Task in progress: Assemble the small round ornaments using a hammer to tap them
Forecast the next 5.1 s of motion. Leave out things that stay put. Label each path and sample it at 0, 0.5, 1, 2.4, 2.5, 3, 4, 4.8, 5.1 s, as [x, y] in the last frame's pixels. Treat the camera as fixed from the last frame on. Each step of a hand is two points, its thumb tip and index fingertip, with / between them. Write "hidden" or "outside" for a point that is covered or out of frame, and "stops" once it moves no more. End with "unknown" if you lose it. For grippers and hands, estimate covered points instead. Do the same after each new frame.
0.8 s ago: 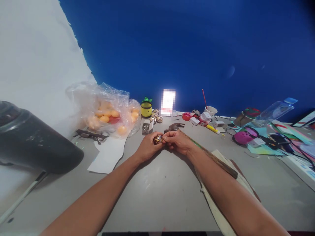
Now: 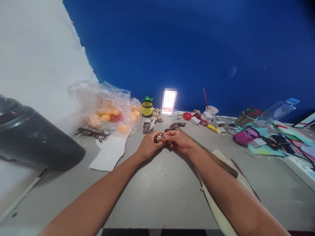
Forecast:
small round studded orange ornament: [158, 138] [159, 138] [159, 138] [159, 139] [159, 139] [159, 139] [160, 137] [155, 131] [155, 132]
wooden-handled claw hammer: [201, 146] [201, 146] [201, 146] [201, 146] [201, 146] [201, 146] [201, 146] [197, 145] [196, 134]
left hand: [167, 142]/[166, 138] [166, 142]/[165, 139] [165, 142]/[165, 139] [165, 142]/[164, 140] [165, 142]/[164, 141] [165, 143]/[165, 141] [169, 143]/[167, 135] [161, 137]/[158, 126] [161, 136]/[157, 130]
right hand: [162, 137]/[164, 139] [161, 140]/[163, 139] [162, 137]/[164, 137] [161, 139]/[164, 139] [161, 139]/[164, 139] [161, 141]/[163, 139] [162, 132]/[167, 137] [177, 132]/[180, 130] [176, 124]/[176, 121]

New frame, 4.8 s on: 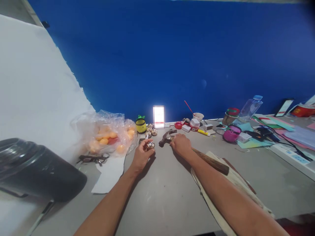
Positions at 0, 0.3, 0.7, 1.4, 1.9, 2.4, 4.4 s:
wooden-handled claw hammer: [192, 151] [187, 141] [184, 141] [184, 143] [185, 140] [184, 141] [195, 153]
left hand: [156, 150]/[152, 141] [156, 149]/[152, 144] [155, 150]/[153, 146] [156, 149]/[153, 141] [155, 151]/[152, 140] [153, 151]/[152, 143] [143, 140]/[142, 141]
right hand: [172, 142]/[174, 140] [168, 135]/[168, 133] [164, 137]/[163, 134] [164, 137]/[163, 134] [164, 137]/[163, 133] [162, 139]/[161, 136] [166, 142]/[165, 141]

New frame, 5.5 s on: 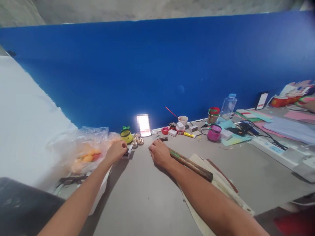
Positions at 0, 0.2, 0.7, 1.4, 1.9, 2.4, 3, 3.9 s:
left hand: [125, 149]/[126, 149] [125, 144]/[126, 146] [140, 160]/[140, 158] [143, 164]/[142, 163] [141, 164]/[142, 164] [142, 166]/[140, 162] [141, 162]/[139, 156] [135, 159]/[136, 152]
right hand: [150, 151]/[150, 151] [149, 150]/[149, 151] [139, 160]/[140, 161] [139, 163]/[142, 163] [136, 165]/[142, 166] [140, 164]/[143, 165] [139, 159]/[144, 158] [141, 157]/[145, 157]

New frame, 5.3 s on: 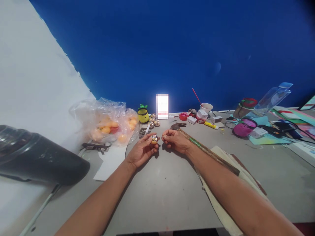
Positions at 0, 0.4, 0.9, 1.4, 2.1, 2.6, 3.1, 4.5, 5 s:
small round studded orange ornament: [155, 139] [154, 138] [156, 139] [156, 142] [155, 144] stops
left hand: [153, 138]/[155, 134] [154, 139]/[154, 134] [158, 141]/[155, 137] [161, 148]/[158, 138] [156, 148]/[159, 140] [159, 148]/[160, 141] [160, 148]/[161, 142] [161, 145]/[158, 142] [160, 144]/[157, 140]
right hand: [162, 137]/[164, 137] [162, 137]/[165, 137] [161, 137]/[163, 138] [161, 138]/[163, 139] [158, 142]/[160, 142] [157, 143]/[160, 144] [157, 144]/[160, 145] [155, 144]/[159, 144] [157, 142]/[159, 143]

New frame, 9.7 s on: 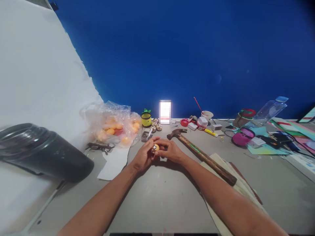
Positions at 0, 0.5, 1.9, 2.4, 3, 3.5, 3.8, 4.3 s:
small round studded orange ornament: [156, 149] [154, 152] [158, 142] [160, 142] [160, 141] [159, 144] [155, 141] [143, 139]
left hand: [155, 139]/[160, 138] [155, 139]/[160, 141] [160, 144]/[161, 138] [160, 145]/[161, 137] [157, 141]/[159, 135] [159, 143]/[158, 135] [155, 139]/[153, 133] [143, 137]/[142, 134]
right hand: [154, 152]/[151, 147] [153, 152]/[150, 149] [159, 141]/[155, 146] [160, 140]/[157, 146] [157, 146]/[155, 141] [157, 150]/[154, 141] [160, 145]/[158, 136] [170, 138]/[169, 137]

